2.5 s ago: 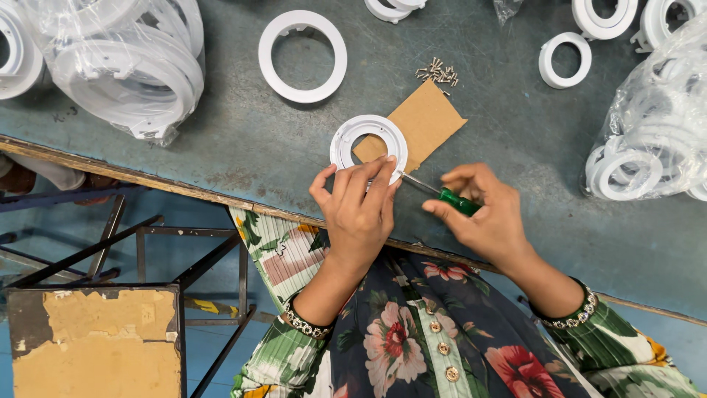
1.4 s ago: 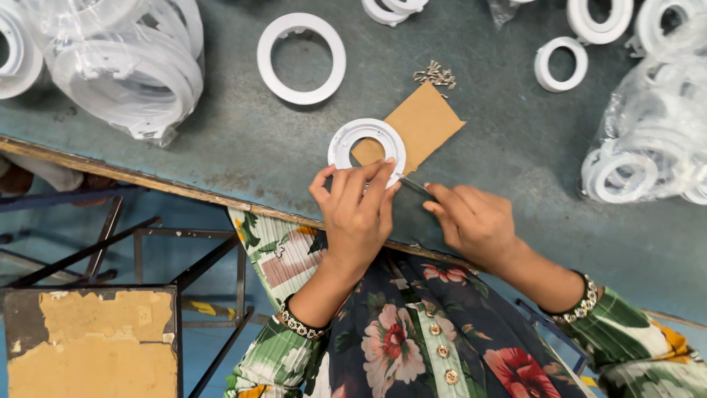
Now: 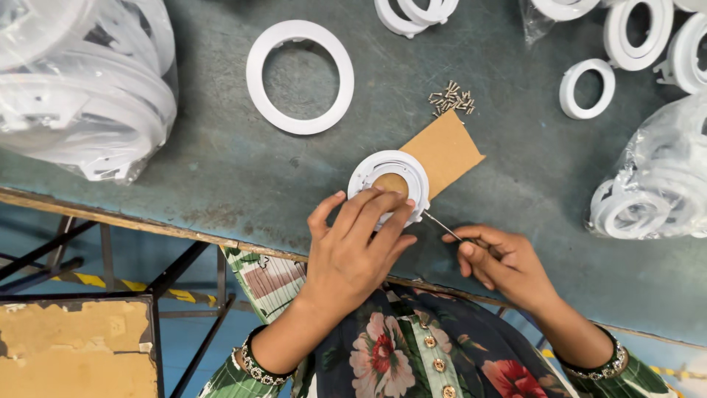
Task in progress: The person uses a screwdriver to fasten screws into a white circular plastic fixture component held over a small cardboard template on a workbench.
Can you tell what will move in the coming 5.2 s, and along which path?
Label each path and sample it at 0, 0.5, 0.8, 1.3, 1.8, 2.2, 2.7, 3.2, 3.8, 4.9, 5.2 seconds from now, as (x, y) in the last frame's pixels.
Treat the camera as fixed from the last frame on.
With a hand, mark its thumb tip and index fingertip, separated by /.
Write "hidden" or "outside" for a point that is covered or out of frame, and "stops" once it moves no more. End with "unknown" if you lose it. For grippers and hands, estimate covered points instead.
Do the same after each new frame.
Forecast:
green-handled screwdriver: (463, 241) (464, 248) (462, 252) (484, 243) (487, 238) (479, 235) (481, 252) (470, 251) (472, 244) (460, 230) (454, 227)
left hand: (410, 237)/(410, 205) (411, 225)/(406, 210) (411, 222)/(404, 217) (396, 202)/(382, 200) (393, 198)/(383, 193) (395, 198)/(385, 195) (396, 199)/(384, 194) (395, 198)/(382, 198) (404, 204)/(392, 203) (414, 218)/(408, 216) (418, 220)/(411, 217)
right hand: (465, 245)/(447, 238) (466, 254)/(450, 245) (459, 257)/(450, 241) (482, 248)/(501, 241) (487, 240)/(503, 238) (482, 236)/(491, 235) (488, 260)/(480, 253) (490, 265)/(470, 248) (476, 245)/(482, 232) (456, 235)/(463, 227) (462, 219)/(449, 224)

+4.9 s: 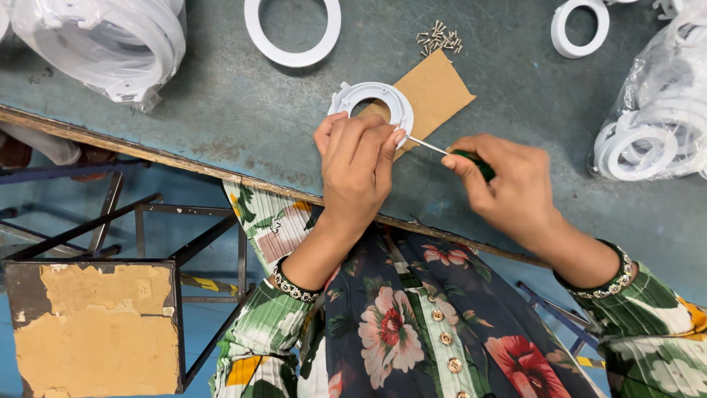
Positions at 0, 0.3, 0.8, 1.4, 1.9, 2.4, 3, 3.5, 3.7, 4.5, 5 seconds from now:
white circular plastic fixture: (371, 117) (374, 123) (371, 150) (371, 150) (408, 106) (407, 123) (387, 118) (389, 125) (393, 131) (419, 144) (399, 192)
green-handled screwdriver: (452, 156) (450, 164) (443, 190) (435, 210) (504, 167) (477, 100) (536, 220) (519, 228) (516, 230) (520, 230) (452, 280)
small brown cardboard piece: (418, 105) (418, 105) (411, 101) (420, 100) (423, 92) (420, 131) (420, 131) (420, 131) (420, 131) (420, 131) (411, 184)
left hand: (400, 133)/(395, 131) (406, 139)/(398, 136) (401, 182)/(395, 171) (399, 179)/(395, 175) (423, 144)/(419, 132) (404, 181)/(401, 135) (324, 101)/(361, 114) (389, 142)/(379, 102) (394, 142)/(388, 106) (423, 202)/(434, 114) (394, 230)/(423, 159)
right hand: (447, 160)/(455, 154) (456, 153)/(445, 163) (438, 196)/(445, 178) (446, 201)/(432, 219) (491, 169)/(488, 166) (461, 113)/(477, 103) (518, 219)/(529, 212) (503, 218)/(518, 218) (500, 219)/(514, 217) (506, 222)/(517, 221) (455, 284)/(455, 267)

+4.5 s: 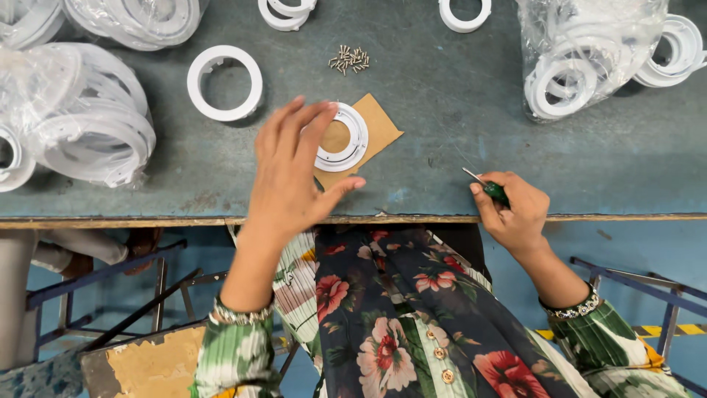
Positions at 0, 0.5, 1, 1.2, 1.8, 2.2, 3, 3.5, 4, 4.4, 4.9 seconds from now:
white circular plastic fixture: (335, 137) (353, 185) (360, 196) (361, 195) (365, 202) (364, 203) (365, 214) (360, 214) stops
green-handled screwdriver: (489, 187) (442, 254) (418, 243) (412, 244) (410, 246) (411, 246) (416, 261) (416, 255) (418, 261) (417, 258) (414, 256)
small brown cardboard piece: (355, 139) (364, 175) (372, 189) (374, 186) (374, 186) (374, 186) (369, 194) (364, 196) stops
left hand: (363, 184)/(332, 110) (365, 220)/(361, 150) (374, 232)/(373, 164) (385, 196)/(377, 174) (389, 185)/(377, 184) (388, 186)/(376, 185) (393, 198)/(381, 197) (388, 195)/(375, 194) stops
right hand: (475, 184)/(484, 180) (447, 257)/(441, 240) (419, 253)/(419, 236) (416, 252)/(418, 243) (410, 255)/(416, 244) (411, 254)/(416, 243) (420, 264)/(414, 269) (414, 261)/(416, 250) (421, 254)/(413, 269) (417, 258)/(413, 258) (409, 262)/(407, 256)

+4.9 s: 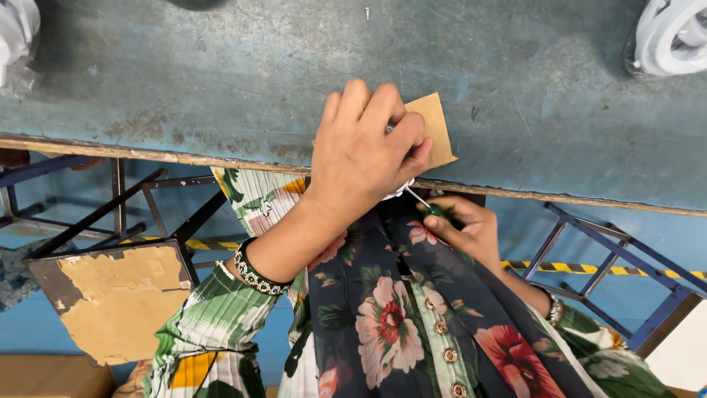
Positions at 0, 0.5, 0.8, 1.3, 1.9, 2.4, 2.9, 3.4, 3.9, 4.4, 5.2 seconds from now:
right hand: (426, 218)/(423, 207) (437, 200)/(427, 231) (434, 215)/(430, 207) (440, 199)/(423, 218) (439, 187)/(427, 220) (436, 209)/(429, 207) (437, 208)/(437, 198) (445, 194)/(433, 219) (429, 216)/(425, 212) (431, 215)/(431, 204) (433, 187)/(421, 216)

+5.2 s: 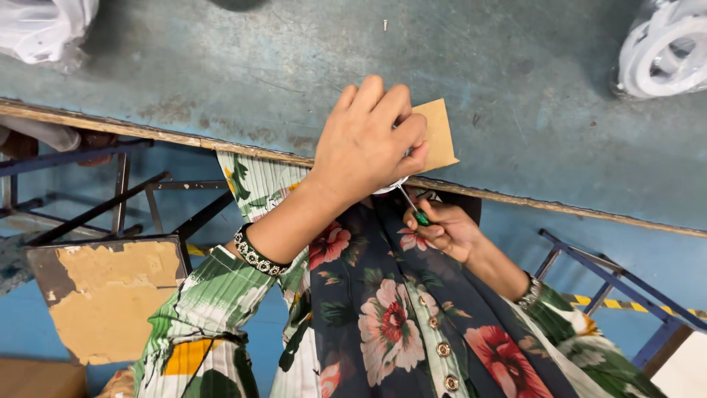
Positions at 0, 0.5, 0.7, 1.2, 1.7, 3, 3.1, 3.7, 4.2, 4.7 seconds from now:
green-handled screwdriver: (419, 214) (432, 209) (432, 213) (422, 219) (428, 220) (423, 223) (423, 226) (429, 209) (428, 213) (432, 202)
right hand: (425, 199)/(413, 226) (428, 211)/(431, 199) (429, 217)/(429, 209) (429, 212)/(412, 226) (417, 223)/(422, 215) (430, 219)/(413, 236) (431, 219)/(416, 239) (425, 208)/(430, 201) (436, 203)/(422, 224) (428, 206)/(432, 196)

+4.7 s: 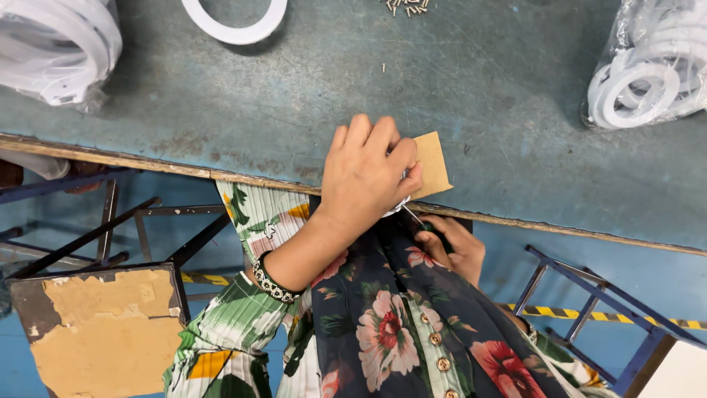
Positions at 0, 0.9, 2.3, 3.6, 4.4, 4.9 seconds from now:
white circular plastic fixture: (380, 185) (383, 183) (386, 179) (386, 162) (419, 160) (420, 163)
green-handled screwdriver: (425, 227) (426, 230) (430, 222) (454, 160) (502, 169) (499, 169)
left hand: (413, 162)/(403, 158) (417, 166)/(406, 159) (425, 162)/(408, 157) (392, 201)/(393, 184) (412, 216)/(422, 197) (413, 216)/(422, 198)
right hand: (422, 231)/(426, 221) (436, 222)/(419, 237) (434, 228)/(426, 220) (435, 167)/(451, 150) (464, 175)/(494, 158) (464, 174)/(492, 157)

